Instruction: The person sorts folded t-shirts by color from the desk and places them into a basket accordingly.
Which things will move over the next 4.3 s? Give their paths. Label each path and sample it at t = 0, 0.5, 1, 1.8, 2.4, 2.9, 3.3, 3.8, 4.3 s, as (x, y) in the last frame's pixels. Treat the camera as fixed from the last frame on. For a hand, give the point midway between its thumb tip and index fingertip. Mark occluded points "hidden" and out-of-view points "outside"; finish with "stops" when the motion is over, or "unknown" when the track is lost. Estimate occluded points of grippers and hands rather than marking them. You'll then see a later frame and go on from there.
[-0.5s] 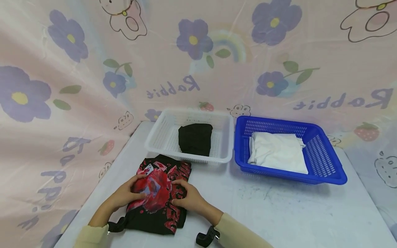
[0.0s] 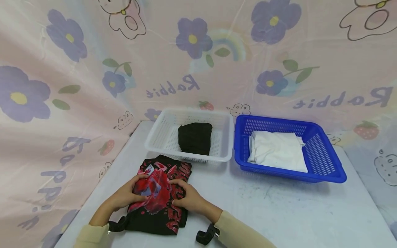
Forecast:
folded black t-shirt with red print: (158, 194) (160, 195) (160, 195) (163, 190) (177, 150) (188, 122) (193, 118) (194, 129) (195, 135)
left hand: (149, 188) (149, 188) (150, 188) (149, 180) (161, 143) (174, 114) (180, 110) (184, 123) (184, 130)
right hand: (170, 194) (172, 195) (170, 194) (173, 185) (187, 150) (198, 120) (200, 115) (202, 126) (204, 132)

